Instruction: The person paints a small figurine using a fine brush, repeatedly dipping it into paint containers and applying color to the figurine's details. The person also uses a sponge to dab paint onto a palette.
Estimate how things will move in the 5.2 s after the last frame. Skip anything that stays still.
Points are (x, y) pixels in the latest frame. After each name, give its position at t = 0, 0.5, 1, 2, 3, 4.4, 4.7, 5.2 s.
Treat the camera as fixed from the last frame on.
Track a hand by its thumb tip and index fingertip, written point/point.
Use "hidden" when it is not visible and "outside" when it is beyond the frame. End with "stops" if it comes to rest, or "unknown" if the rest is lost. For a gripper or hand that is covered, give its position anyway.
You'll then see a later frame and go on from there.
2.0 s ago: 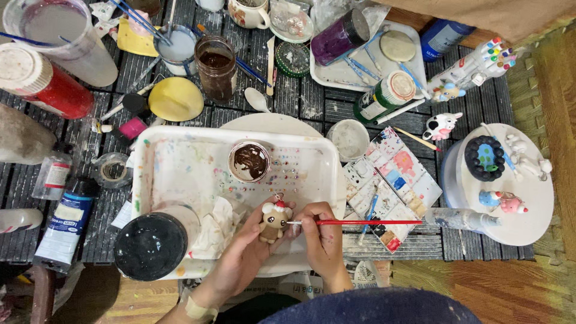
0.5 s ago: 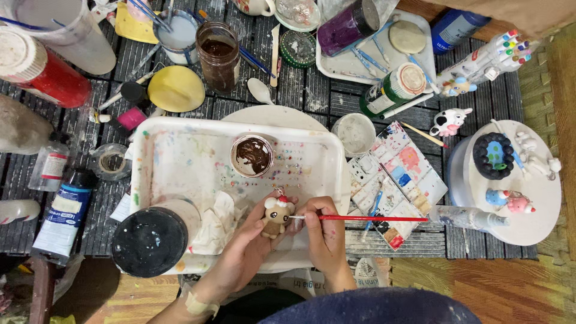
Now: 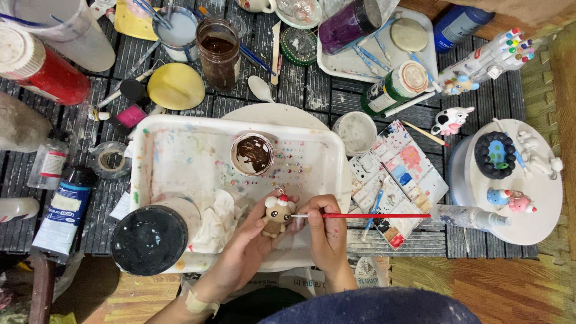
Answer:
fine red paintbrush: (359, 216) (358, 215) (359, 213) (358, 214) (373, 211) (368, 223) stops
left hand: (262, 219)/(283, 193) (261, 218)/(282, 192) (259, 219)/(283, 193) (260, 218)/(283, 193) (256, 216)/(283, 196) (252, 214)/(280, 200) (244, 211)/(276, 202) (244, 212)/(273, 197)
right hand: (312, 209)/(307, 209) (310, 209)/(304, 209) (314, 209)/(309, 210) (310, 208)/(305, 210) (340, 201)/(334, 203) (334, 212)/(328, 215) stops

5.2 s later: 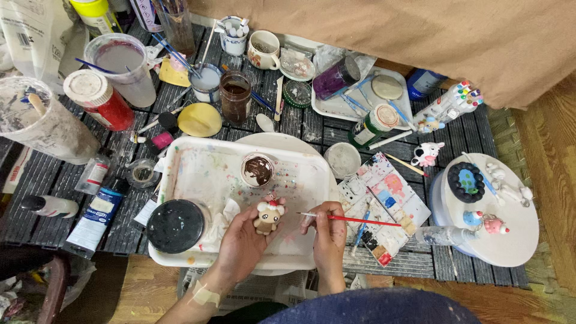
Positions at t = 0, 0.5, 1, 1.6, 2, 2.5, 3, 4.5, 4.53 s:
small tan bear figurine with red and white hat: (268, 217) (270, 216) (271, 217) (272, 217) (271, 217) (269, 215) (265, 216) (259, 209) (259, 208)
fine red paintbrush: (351, 220) (350, 218) (348, 217) (348, 217) (344, 222) (350, 218) (361, 198) (218, 34) (218, 34)
left hand: (249, 209)/(273, 199) (252, 208)/(274, 199) (252, 208)/(276, 200) (254, 208)/(277, 200) (253, 208)/(278, 200) (250, 207)/(274, 196) (242, 206)/(272, 198) (234, 205)/(260, 190) (234, 205)/(260, 190)
right hand: (322, 210)/(317, 212) (320, 210)/(316, 213) (320, 211)/(315, 213) (319, 211)/(315, 214) (310, 214)/(312, 213) (318, 210)/(319, 212) (339, 179)/(336, 177) (212, 36)/(223, 30) (212, 36)/(223, 30)

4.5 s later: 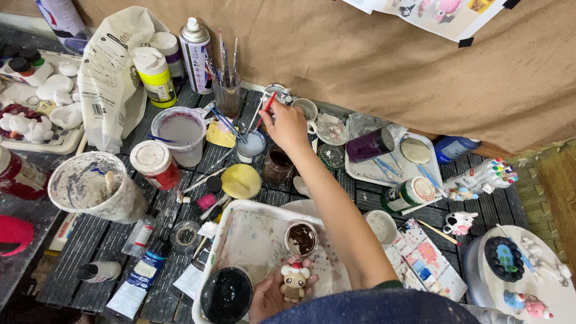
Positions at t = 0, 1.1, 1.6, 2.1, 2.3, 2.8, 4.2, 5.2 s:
small tan bear figurine with red and white hat: (294, 281) (293, 281) (291, 284) (297, 293) (314, 303) (355, 321) stops
fine red paintbrush: (265, 112) (266, 119) (314, 128) (505, 322) outside outside outside outside
left hand: (269, 275)/(295, 259) (268, 278)/(292, 259) (269, 279)/(293, 262) (277, 288)/(302, 267) (301, 300)/(315, 275) (345, 314)/(359, 297) stops
right hand: (260, 113)/(269, 108) (264, 121)/(270, 116) (308, 124)/(316, 126) (499, 313)/(494, 313) outside outside outside outside

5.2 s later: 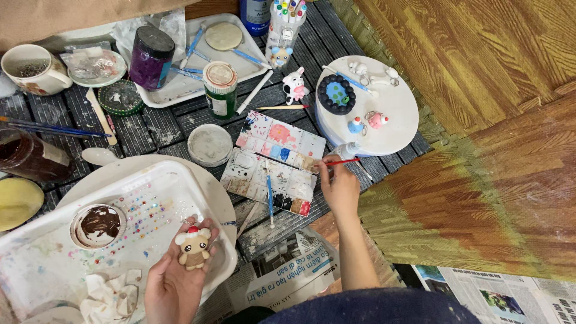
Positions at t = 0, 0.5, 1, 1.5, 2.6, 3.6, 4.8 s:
small tan bear figurine with red and white hat: (193, 247) (193, 247) (194, 247) (193, 247) (192, 248) (193, 248) (181, 258)
fine red paintbrush: (335, 163) (337, 167) (335, 167) (334, 163) (331, 163) (334, 162) (235, 201)
left hand: (169, 253)/(194, 222) (169, 251)/(193, 222) (168, 251)/(194, 221) (169, 251)/(194, 223) (167, 253)/(193, 222) (169, 253)/(194, 223) (152, 265)/(184, 229)
right hand: (320, 163)/(325, 162) (321, 169)/(326, 163) (320, 167)/(324, 163) (319, 165)/(323, 163) (319, 167)/(323, 161) (320, 164)/(327, 162) (211, 215)/(207, 223)

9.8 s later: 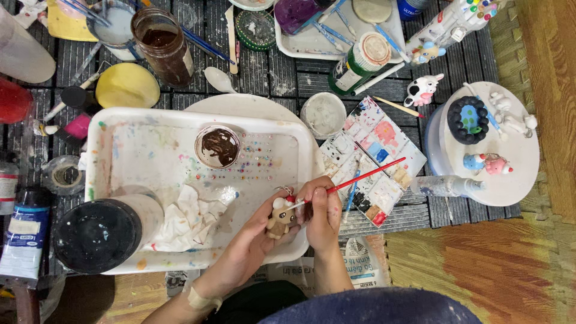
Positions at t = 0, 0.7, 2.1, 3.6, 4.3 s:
small tan bear figurine with red and white hat: (282, 218) (282, 218) (280, 219) (264, 215) (282, 225)
fine red paintbrush: (344, 184) (344, 184) (359, 196) (352, 237) (338, 178)
left hand: (265, 216)/(290, 193) (264, 215)/(289, 193) (258, 214)/(287, 194) (237, 211)/(268, 189) (256, 213)/(294, 202)
right hand: (322, 188)/(309, 197) (322, 188)/(309, 197) (351, 192)/(339, 192) (322, 210)/(325, 205) (306, 199)/(299, 207)

